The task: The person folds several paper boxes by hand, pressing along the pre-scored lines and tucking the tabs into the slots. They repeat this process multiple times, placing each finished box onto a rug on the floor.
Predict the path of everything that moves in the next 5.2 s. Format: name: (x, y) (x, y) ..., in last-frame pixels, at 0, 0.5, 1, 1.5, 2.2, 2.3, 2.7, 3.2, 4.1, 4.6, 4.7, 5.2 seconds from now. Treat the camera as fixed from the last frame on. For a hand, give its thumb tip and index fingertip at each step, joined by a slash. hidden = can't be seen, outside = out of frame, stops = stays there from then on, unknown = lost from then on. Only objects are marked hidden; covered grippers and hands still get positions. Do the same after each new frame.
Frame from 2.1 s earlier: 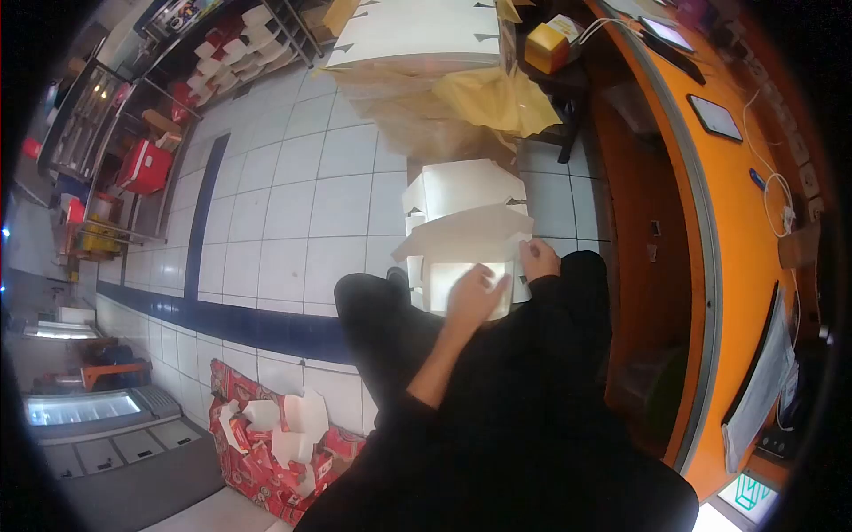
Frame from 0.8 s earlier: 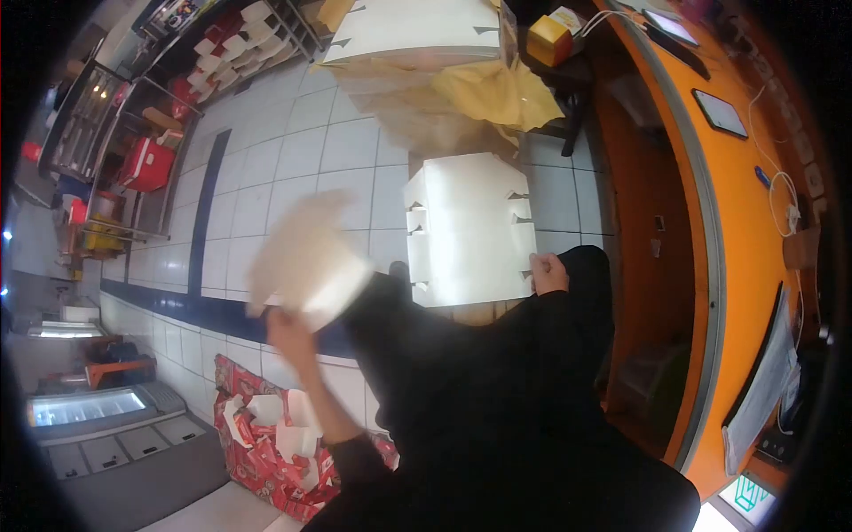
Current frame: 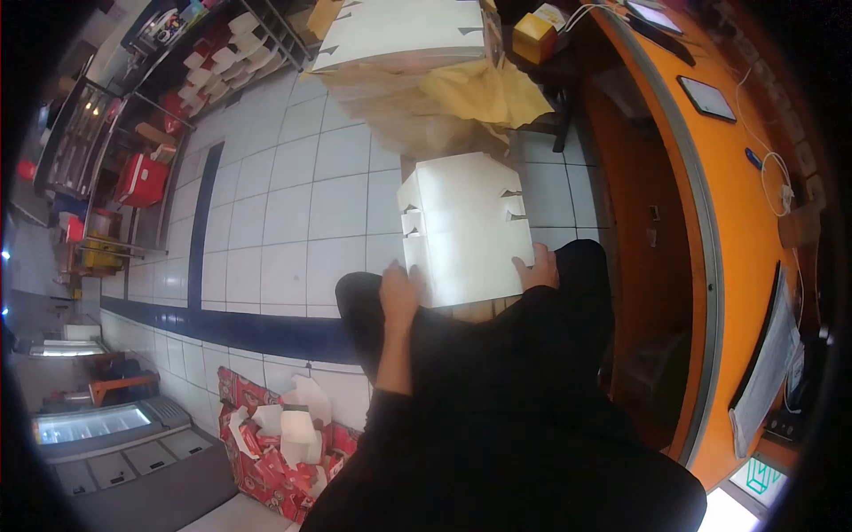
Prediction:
red and white folded paper box: (327, 364) (340, 412) (340, 412) (327, 411) (274, 490) (268, 496) hidden hidden hidden hidden hidden hidden
red and white folded paper box: (307, 406) (307, 406) (307, 406) (307, 406) (307, 406) (307, 406) (303, 401) (246, 505) hidden hidden hidden hidden
left hand: (413, 264)/(394, 257) (423, 268)/(410, 256) (348, 293)/(336, 285) (331, 406)/(323, 406) (291, 472)/(285, 483) (292, 439)/(285, 441) (299, 410)/(290, 417) (272, 464)/(269, 471) (426, 261)/(413, 253) (427, 251)/(423, 244) (424, 251)/(419, 244) (428, 257)/(411, 251)
right hand: (517, 257)/(536, 241) (524, 257)/(538, 242) (527, 250)/(539, 237) (544, 236)/(557, 224) (562, 225)/(578, 223) (553, 227)/(572, 224) (564, 228)/(580, 224) (530, 244)/(543, 232) (514, 251)/(534, 242) stops

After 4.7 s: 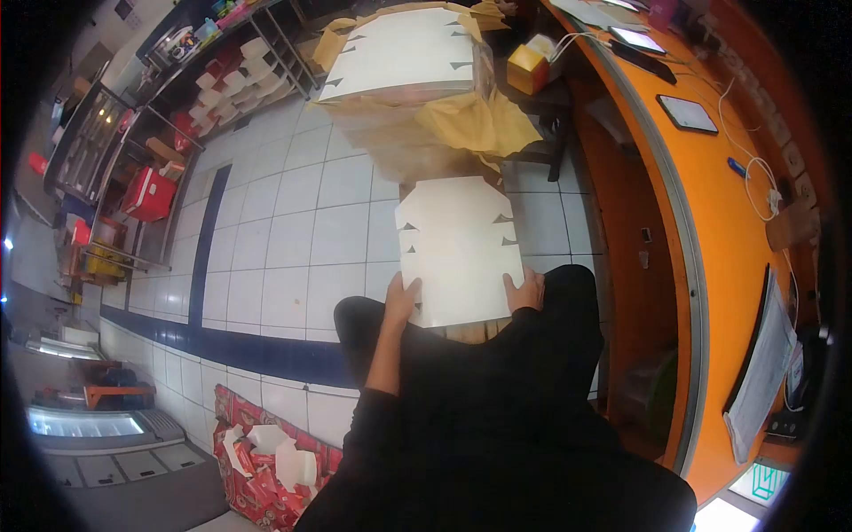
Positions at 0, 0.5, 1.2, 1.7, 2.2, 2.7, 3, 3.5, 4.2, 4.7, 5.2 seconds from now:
bunch of flat white box blanks: (458, 251) (461, 254) (460, 252) (460, 247) (450, 238) (456, 250) (446, 255) (468, 302) (462, 268) (459, 262) (459, 261)
left hand: (419, 274)/(415, 268) (423, 279)/(406, 274) (421, 276)/(402, 263) (412, 276)/(413, 265) (411, 276)/(409, 264) (417, 282)/(405, 277) (393, 292)/(395, 282) (395, 348)/(403, 335) (411, 293)/(407, 293) (414, 285)/(407, 284) (413, 282)/(405, 281)
right hand: (505, 273)/(524, 262) (504, 275)/(524, 263) (503, 275)/(524, 263) (509, 264)/(516, 251) (504, 260)/(511, 245) (504, 266)/(519, 259) (504, 274)/(508, 264) (538, 322)/(537, 313) (510, 283)/(518, 277) (506, 277)/(525, 271) (506, 273)/(524, 268)

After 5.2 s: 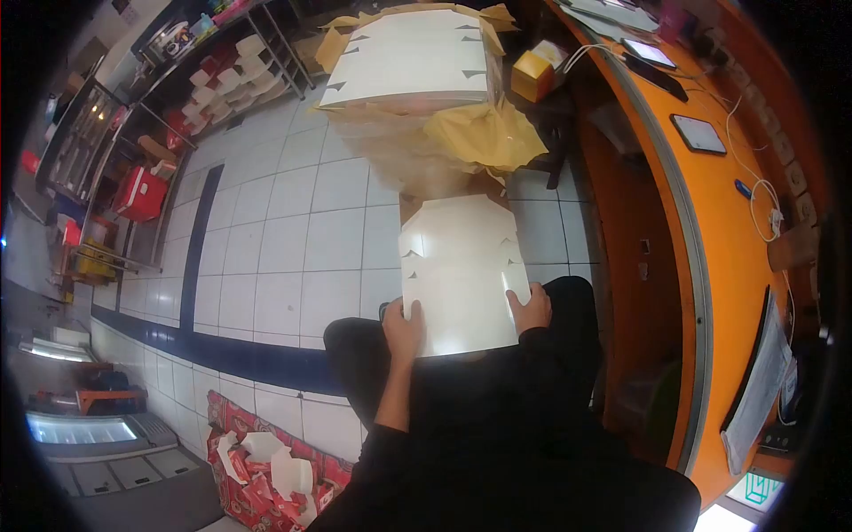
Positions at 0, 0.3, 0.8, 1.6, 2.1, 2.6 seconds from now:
left hand: (416, 299)/(407, 297) (415, 293)/(404, 284) (416, 295)/(413, 278) (401, 329)/(397, 314) (419, 298)/(417, 286) (412, 301)/(409, 294)
right hand: (509, 289)/(527, 284) (510, 286)/(528, 277) (509, 280)/(532, 266) (520, 314)/(520, 296) (526, 293)/(531, 274) (493, 165)/(524, 123)

